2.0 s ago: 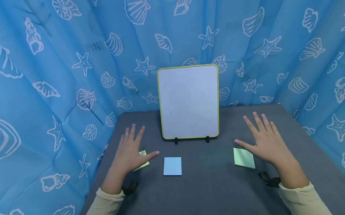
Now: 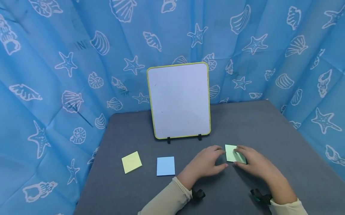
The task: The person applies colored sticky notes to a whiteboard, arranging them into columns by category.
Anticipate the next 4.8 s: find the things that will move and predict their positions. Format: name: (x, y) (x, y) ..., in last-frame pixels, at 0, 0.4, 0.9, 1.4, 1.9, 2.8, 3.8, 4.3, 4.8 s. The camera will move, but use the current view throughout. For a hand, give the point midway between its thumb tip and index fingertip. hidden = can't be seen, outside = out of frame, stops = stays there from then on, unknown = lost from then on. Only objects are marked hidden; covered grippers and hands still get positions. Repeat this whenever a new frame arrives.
left hand: (231, 159) (232, 155) (234, 157) (237, 156) (237, 156) (235, 156) (235, 167) (235, 165) (235, 163)
right hand: (236, 157) (237, 158) (237, 158) (237, 158) (236, 158) (235, 157) (239, 153) (239, 153) (240, 151)

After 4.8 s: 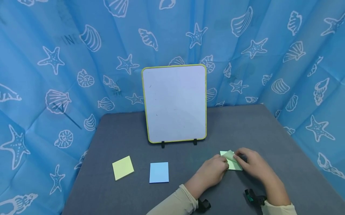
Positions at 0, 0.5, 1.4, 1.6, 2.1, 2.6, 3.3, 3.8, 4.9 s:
light green sticky note: (230, 156) (233, 152) (248, 140) (245, 137) (228, 128) (198, 117) (168, 99) (158, 83) (156, 86)
left hand: (231, 169) (231, 168) (230, 171) (226, 165) (197, 144) (173, 133) (158, 115) (151, 97) (151, 87)
right hand: (236, 157) (241, 150) (258, 141) (254, 140) (237, 132) (208, 122) (178, 102) (165, 86) (161, 89)

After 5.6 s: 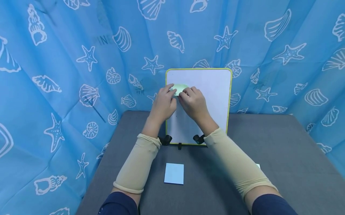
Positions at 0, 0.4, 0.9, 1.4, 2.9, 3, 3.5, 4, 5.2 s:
left hand: (178, 93) (179, 94) (179, 94) (180, 95) (178, 96) (178, 96) (179, 96) (193, 112) (244, 167)
right hand: (183, 95) (182, 97) (184, 99) (184, 95) (190, 92) (192, 92) (192, 94) (205, 120) (250, 171)

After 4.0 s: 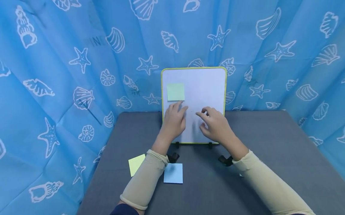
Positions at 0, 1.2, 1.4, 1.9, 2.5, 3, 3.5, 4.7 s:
light green sticky note: (254, 163) (254, 163) (254, 163) (252, 168) (251, 167) (247, 163) stops
left hand: (189, 111) (241, 164) (246, 169) (247, 174) (248, 173) (249, 168) (248, 175) (248, 176)
right hand: (202, 118) (247, 167) (248, 170) (248, 173) (249, 173) (252, 171) (253, 167) (252, 167)

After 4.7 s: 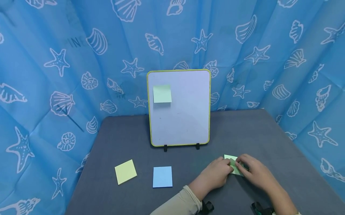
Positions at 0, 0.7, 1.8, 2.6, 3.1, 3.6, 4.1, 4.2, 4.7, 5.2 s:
light green sticky note: (234, 162) (235, 159) (252, 144) (238, 135) (220, 120) (200, 107) (187, 91) (184, 90) (180, 89) (180, 90)
left hand: (234, 173) (233, 172) (233, 171) (226, 160) (200, 137) (186, 121) (171, 99) (169, 96) (170, 92) (173, 94)
right hand: (238, 164) (240, 157) (261, 145) (247, 136) (229, 122) (210, 112) (196, 98) (193, 96) (188, 95) (188, 95)

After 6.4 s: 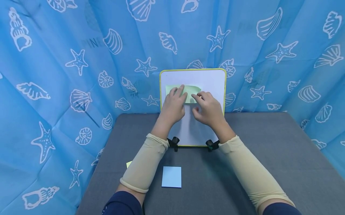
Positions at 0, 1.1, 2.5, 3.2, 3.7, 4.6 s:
left hand: (188, 98) (189, 96) (194, 103) (218, 139) (232, 158) (246, 177)
right hand: (197, 100) (191, 92) (211, 103) (232, 140) (243, 158) (248, 175)

